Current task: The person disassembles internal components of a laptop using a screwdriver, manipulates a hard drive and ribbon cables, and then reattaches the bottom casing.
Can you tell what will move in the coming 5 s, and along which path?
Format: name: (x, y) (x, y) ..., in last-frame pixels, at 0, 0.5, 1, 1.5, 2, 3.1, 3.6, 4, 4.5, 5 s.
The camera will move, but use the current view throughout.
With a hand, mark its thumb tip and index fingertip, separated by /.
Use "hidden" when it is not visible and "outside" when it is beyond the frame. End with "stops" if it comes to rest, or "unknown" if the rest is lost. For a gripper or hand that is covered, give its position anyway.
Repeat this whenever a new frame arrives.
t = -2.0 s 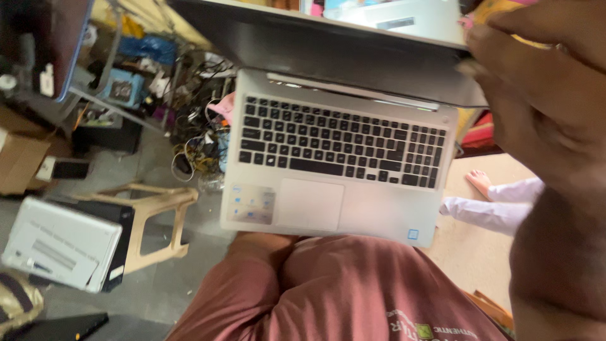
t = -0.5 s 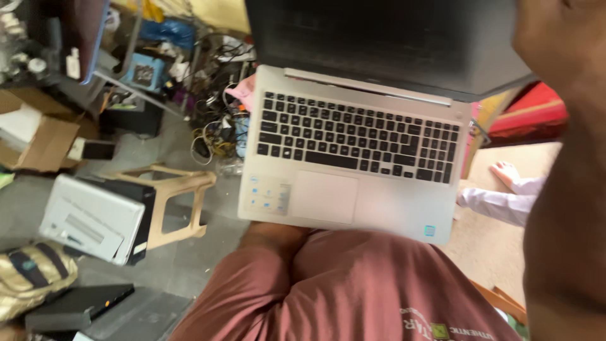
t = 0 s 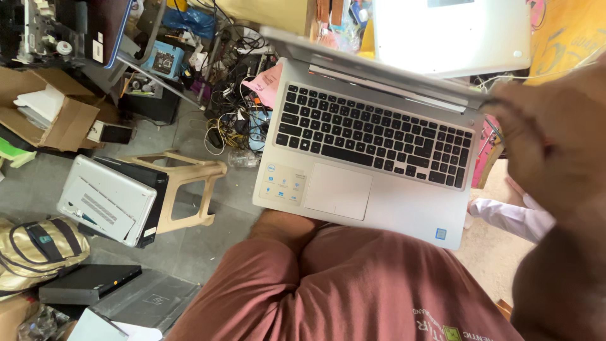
silver Dell laptop with exposed underside: (371, 142) (387, 145) (363, 133) (431, 125) (426, 130) (398, 133) (385, 129) (384, 131) (388, 131) (394, 126)
right hand: (495, 111)/(494, 97) (395, 223)/(399, 210) (401, 186)/(410, 165) (463, 146)/(459, 142) (461, 155)/(458, 148) (395, 188)/(457, 161) (395, 179)/(451, 145) (396, 186)/(446, 143) (400, 205)/(433, 158) (397, 204)/(424, 164)

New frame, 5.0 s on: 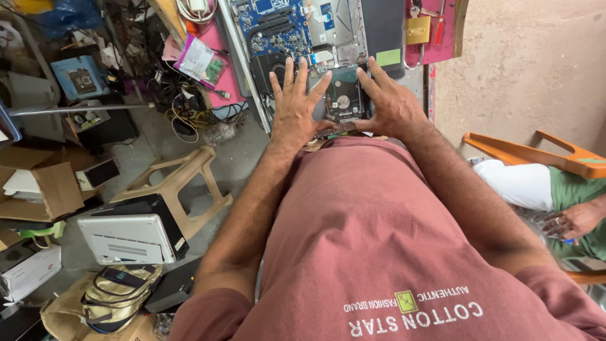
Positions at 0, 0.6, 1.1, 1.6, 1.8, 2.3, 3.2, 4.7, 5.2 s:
left hand: (335, 130)/(331, 74) (340, 125)/(332, 74) (342, 121)/(325, 88) (342, 121)/(325, 97) (343, 119)/(325, 93) (342, 126)/(326, 92) (342, 123)/(327, 94) (352, 93)/(353, 60) (358, 94)/(353, 30)
right hand: (356, 129)/(362, 70) (363, 120)/(367, 62) (360, 118)/(371, 98) (362, 110)/(371, 105) (362, 109)/(375, 102) (363, 107)/(383, 104) (367, 108)/(379, 89) (372, 100)/(371, 88) (368, 105)/(372, 88)

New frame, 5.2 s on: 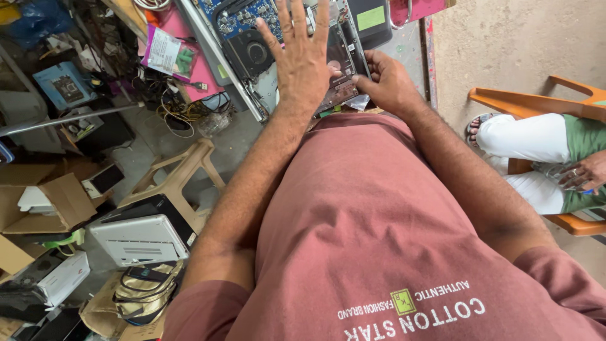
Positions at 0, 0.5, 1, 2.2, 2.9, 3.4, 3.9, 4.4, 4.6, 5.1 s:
red-handled screwdriver: outside outside outside hidden outside outside outside outside outside (444, 61)
left hand: (343, 68)/outside (341, 72)/outside (343, 71)/outside (337, 74)/outside (336, 72)/outside (336, 71)/outside (336, 73)/outside (335, 76)/outside (335, 80)/outside (353, 72)/(338, 14)
right hand: (356, 79)/(358, 58) (358, 86)/(362, 57) (358, 83)/(366, 57) outside outside outside outside outside outside (417, 62)/(415, 67)

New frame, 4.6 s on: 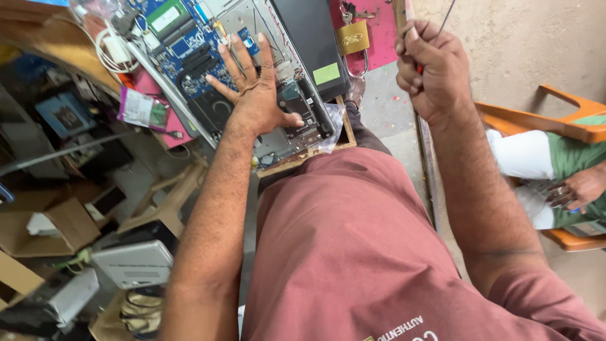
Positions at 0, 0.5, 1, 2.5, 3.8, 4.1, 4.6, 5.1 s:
red-handled screwdriver: (432, 45) (396, 124) (318, 152) (314, 147) (322, 154) (324, 154) (324, 156) (328, 160)
left hand: (303, 125)/(256, 38) (314, 125)/(289, 80) (290, 180)/(286, 173) (287, 167)/(285, 166) (276, 142)/(279, 142) (278, 142)/(281, 142) (283, 140)/(286, 140) (293, 138)/(295, 137)
right hand: (411, 32)/(411, 36) (371, 122)/(369, 127) (304, 164)/(304, 171) (300, 161)/(304, 162) (336, 154)/(334, 150) (337, 154)/(334, 150) (335, 157)/(334, 150) (338, 165)/(338, 157)

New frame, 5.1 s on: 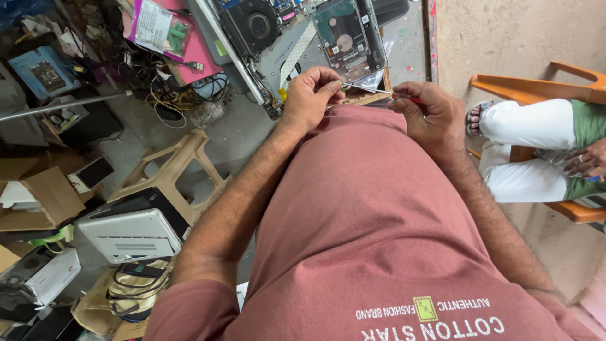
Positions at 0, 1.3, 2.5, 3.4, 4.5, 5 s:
red-handled screwdriver: (390, 93) (399, 85) (401, 83) (397, 81) stops
left hand: (338, 83)/(340, 83) (349, 86)/(357, 62) (352, 87)/(365, 60) (349, 88)/(363, 58) (350, 86)/(357, 64) (350, 82)/(357, 66)
right hand: (399, 99)/(400, 91) (408, 91)/(410, 84) (405, 92)/(410, 83) (399, 90)/(406, 82) stops

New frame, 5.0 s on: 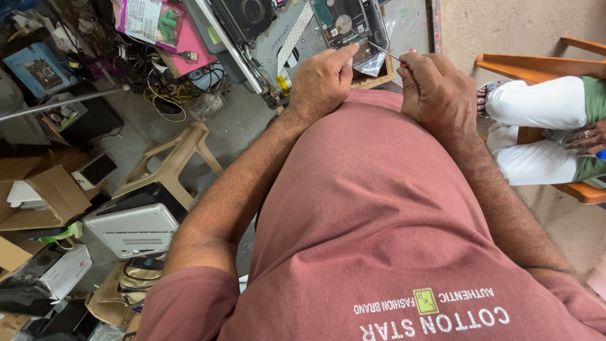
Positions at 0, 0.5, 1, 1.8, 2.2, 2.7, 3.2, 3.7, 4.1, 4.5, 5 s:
red-handled screwdriver: (395, 57) (393, 56) (393, 56) (387, 56) (373, 47) (375, 46) (383, 56) (391, 60) stops
left hand: (348, 64)/(354, 46) (351, 64)/(357, 42) (351, 65)/(357, 41) (351, 66)/(357, 42) (352, 66)/(358, 42) (344, 60)/(352, 36) (344, 55)/(352, 42) (344, 47)/(350, 41) (342, 39)/(355, 42) stops
right hand: (398, 69)/(407, 61) (395, 68)/(405, 63) (394, 70)/(403, 61) (394, 71)/(399, 62) (382, 59)/(391, 58) (393, 45)/(384, 29) (384, 64)/(394, 58) (397, 72)/(409, 65) stops

